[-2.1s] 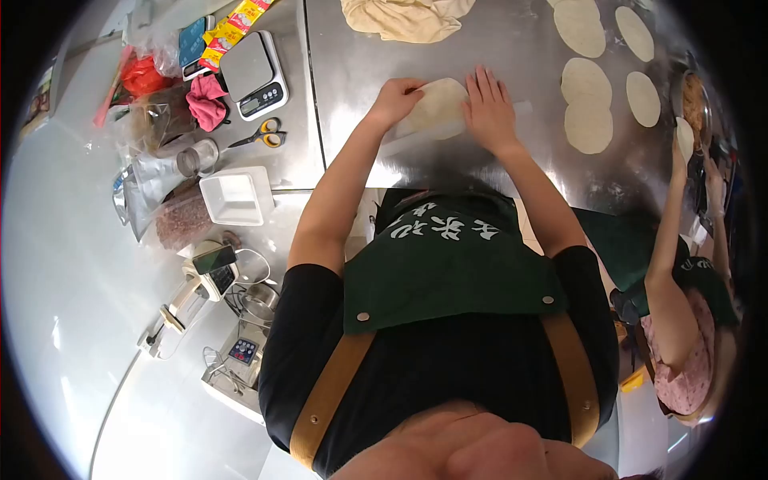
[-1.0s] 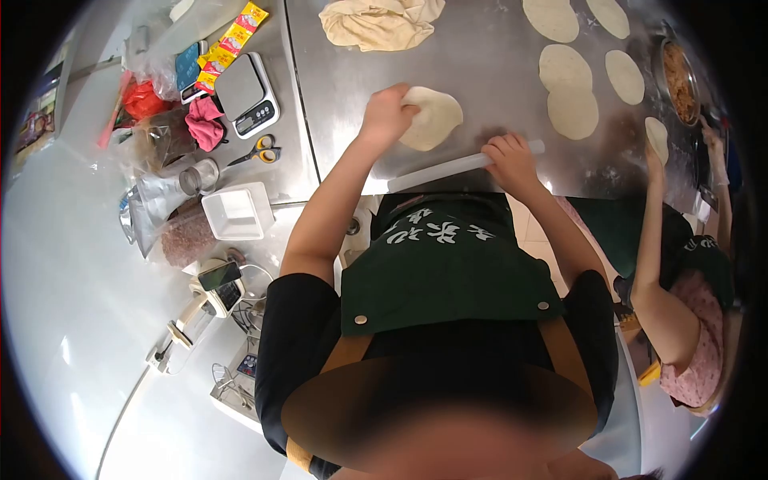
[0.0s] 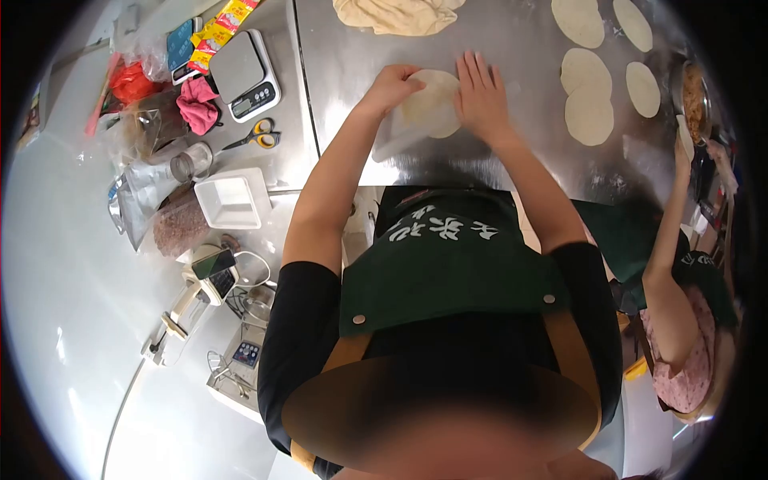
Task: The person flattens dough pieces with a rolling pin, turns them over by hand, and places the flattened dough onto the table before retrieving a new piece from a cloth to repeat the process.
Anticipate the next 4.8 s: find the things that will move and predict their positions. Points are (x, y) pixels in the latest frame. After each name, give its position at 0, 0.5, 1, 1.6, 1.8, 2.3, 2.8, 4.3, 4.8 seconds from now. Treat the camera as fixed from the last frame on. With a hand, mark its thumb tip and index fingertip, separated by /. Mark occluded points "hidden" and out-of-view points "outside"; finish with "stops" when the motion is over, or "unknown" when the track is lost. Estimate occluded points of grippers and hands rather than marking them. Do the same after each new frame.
white translucent rolling pin: (446, 118) (460, 140) (468, 136) (451, 119) (443, 116) (453, 134) (468, 133) (470, 150) (451, 112)
flat round dough piece: (430, 103) (438, 106) (433, 96) (432, 95) (429, 96) (437, 99) (435, 93) (447, 105) (433, 91)
left hand: (425, 81)/(427, 73) (432, 99)/(427, 89) (411, 102)/(408, 89) (423, 83)/(421, 80) (429, 81)/(427, 75) (430, 94)/(430, 81) (410, 97)/(409, 87) (437, 100)/(436, 90) (403, 92)/(404, 82)
right hand: (459, 89)/(462, 62) (481, 139)/(478, 117) (494, 138)/(492, 121) (468, 92)/(473, 67) (467, 92)/(472, 65) (479, 129)/(479, 102) (498, 136)/(495, 120) (494, 149)/(489, 136) (474, 110)/(470, 92)

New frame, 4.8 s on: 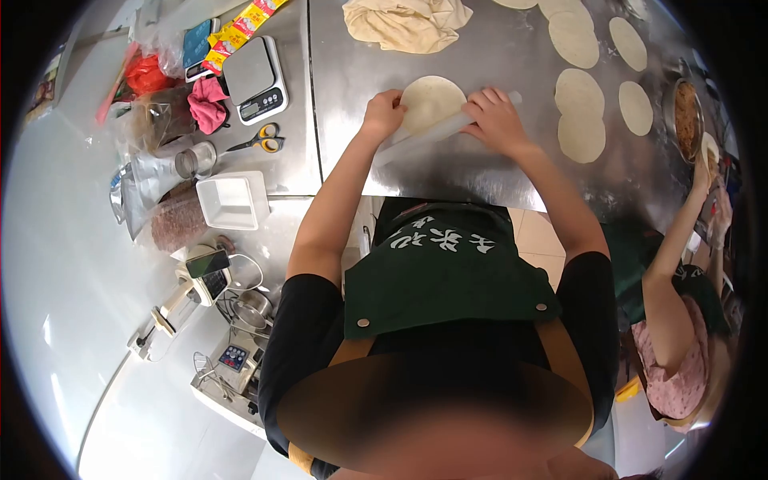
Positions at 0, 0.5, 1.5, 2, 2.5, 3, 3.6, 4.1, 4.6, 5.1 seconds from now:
white translucent rolling pin: (448, 127) (440, 113) (479, 189) (479, 147) (482, 151) (495, 142) (520, 135) (500, 74) (536, 84) (546, 92)
flat round dough piece: (432, 107) (432, 109) (463, 123) (458, 116) (451, 110) (449, 108) (458, 112) (470, 121) (466, 125) (483, 128)
left hand: (404, 107)/(405, 97) (412, 98)/(415, 88) (444, 113)/(444, 105) (480, 140)/(485, 114) (487, 142)/(486, 107) (492, 107)/(490, 82) (443, 104)/(430, 98) (473, 122)/(468, 109) (468, 125)/(471, 112) (488, 125)/(487, 123)
right hand: (469, 126)/(466, 108) (445, 83)/(448, 55) (510, 200)/(515, 185) (496, 179)/(507, 170) (499, 188)/(506, 177) (502, 187)/(512, 176) (519, 186)/(528, 179) (493, 120)/(499, 107) (489, 124)/(496, 117) (508, 132)/(518, 129)

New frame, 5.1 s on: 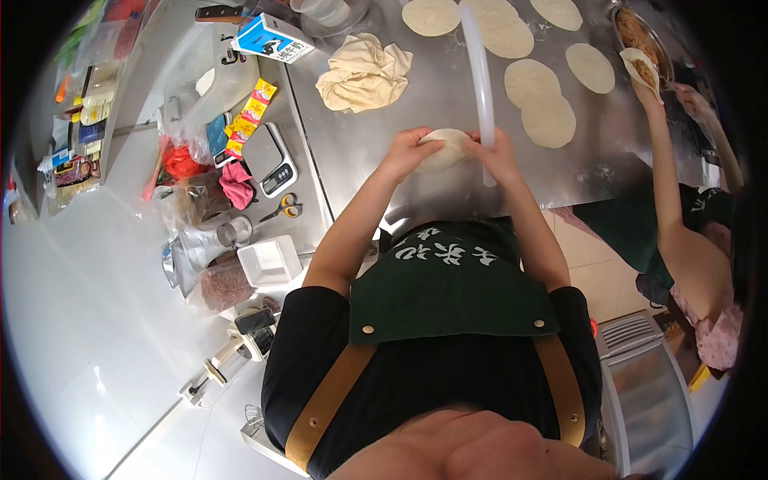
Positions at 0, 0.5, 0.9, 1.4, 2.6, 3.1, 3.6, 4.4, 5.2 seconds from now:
white translucent rolling pin: (484, 94) (567, 139) (551, 136) (484, 146) (466, 150) stops
flat round dough piece: (442, 149) (468, 74) stops
flat round dough piece: hidden hidden hidden hidden hidden hidden hidden (372, 90) (432, 161)
crumpled cream cloth: (364, 74) (364, 74) (364, 74) (363, 75) (341, 73) (340, 73) (331, 72) (315, 67) (336, 74)
left hand: (442, 144)/(443, 143) (444, 77)/(436, 75) (432, 87)/(429, 87) (357, 112)/(340, 98) (393, 66)/(394, 49) (288, 104)/(287, 94) (374, 57)/(377, 44) (364, 92)/(360, 88) (345, 46)/(345, 41)
right hand: (465, 143)/(474, 137) (535, 180)/(538, 174) (534, 180)/(537, 176) (483, 189)/(493, 187) (471, 183)/(485, 177) (471, 183)/(486, 183) stops

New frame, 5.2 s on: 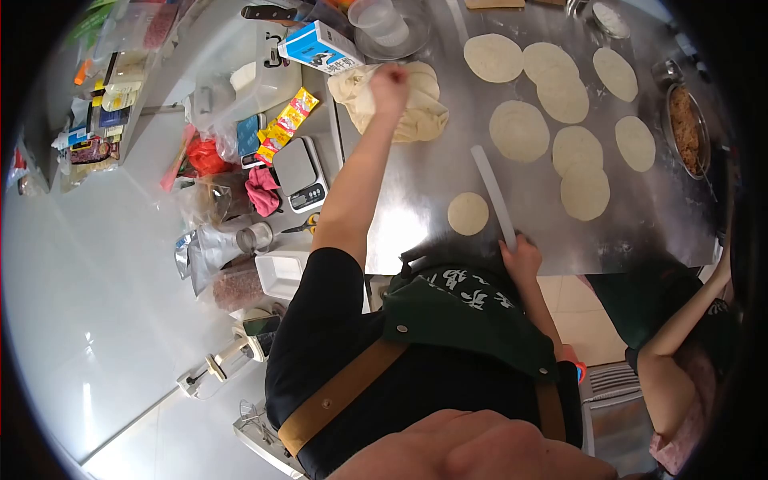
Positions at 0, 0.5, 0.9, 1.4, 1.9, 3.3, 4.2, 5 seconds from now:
white translucent rolling pin: (498, 202) (492, 209) (520, 212) (489, 218) (475, 246) (455, 234) (444, 217) (463, 244)
flat round dough piece: (468, 214) (468, 214) (469, 215) (432, 194) (440, 204) (439, 212) (423, 210) (426, 215)
crumpled cream cloth: (386, 103) (397, 116) stops
left hand: (402, 76)/(403, 72) (446, 153)/(445, 148) (464, 207)/(458, 198) (426, 195)/(419, 186) (433, 197)/(431, 189) (439, 207)/(436, 198) (415, 209)/(414, 200) (415, 215)/(412, 207)
right hand: (501, 242)/(515, 245) (503, 249)/(515, 246) (516, 256)/(530, 249) (496, 259)/(506, 249) (504, 250)/(496, 239) (465, 239)/(463, 220) (440, 196)/(442, 175) (472, 249)/(466, 236)

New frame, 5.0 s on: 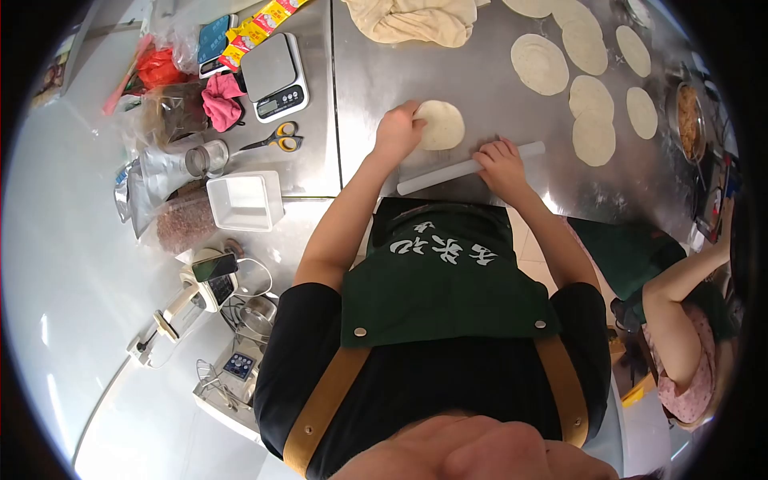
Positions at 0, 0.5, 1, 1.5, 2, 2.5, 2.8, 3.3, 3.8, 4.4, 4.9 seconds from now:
white translucent rolling pin: (470, 166) (453, 132) (455, 140) (470, 164) (449, 132) (444, 132) (443, 128) (473, 166) (448, 130) (448, 137) (464, 163)
flat round dough piece: (438, 125) (427, 125) (429, 127) (436, 133) (420, 125) (419, 126) (422, 126) (425, 126) (421, 124) (420, 125) (429, 134)
left hand: (423, 123)/(419, 115) (411, 126)/(409, 115) (419, 112)/(417, 102) (427, 126)/(426, 116) (401, 128)/(400, 118) (408, 119)/(408, 108) (416, 118)/(414, 107) (411, 126)/(405, 117) (403, 123)/(402, 112) (416, 115)/(413, 107) (419, 131)/(415, 124)
right hand: (479, 172)/(476, 157) (449, 120)/(452, 99) (454, 125)/(456, 99) (478, 168)/(475, 149) (453, 143)/(453, 127) (434, 107)/(439, 82) (428, 99)/(438, 71) (484, 170)/(478, 157) (447, 128)/(447, 108) (446, 120)/(448, 95) (471, 166)/(465, 152)

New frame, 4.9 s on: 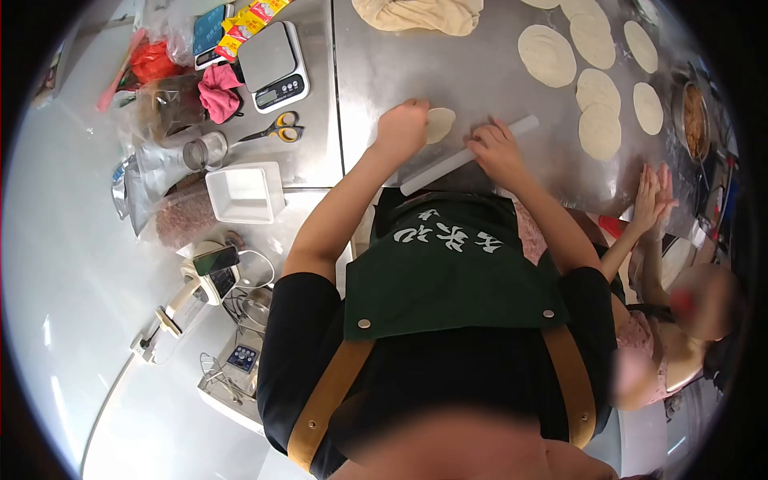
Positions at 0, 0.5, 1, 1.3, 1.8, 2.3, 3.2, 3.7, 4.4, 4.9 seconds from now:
white translucent rolling pin: (469, 155) (451, 122) (446, 120) (442, 111) (470, 144) (448, 122) (460, 149) (436, 120) (440, 127) (454, 125)
flat round dough piece: (434, 125) (426, 113) (423, 112) (425, 113) (423, 113) (419, 112) (429, 120) (415, 108) (417, 109) (423, 106)
left hand: (425, 122)/(421, 114) (409, 113)/(408, 105) (415, 107)/(414, 99) (424, 108)/(419, 100) (406, 119)/(401, 113) (405, 110)/(403, 102) (420, 119)/(417, 110) (393, 117)/(396, 102) (413, 104)/(412, 95) (409, 109)/(402, 103)
right hand: (477, 158)/(470, 143) (457, 128)/(454, 112) (441, 91)/(443, 66) (433, 84)/(440, 55) (483, 150)/(479, 134) (444, 106)/(450, 81) (470, 153)/(469, 133) (447, 123)/(444, 109) (442, 111)/(442, 80) (469, 129)/(464, 115)

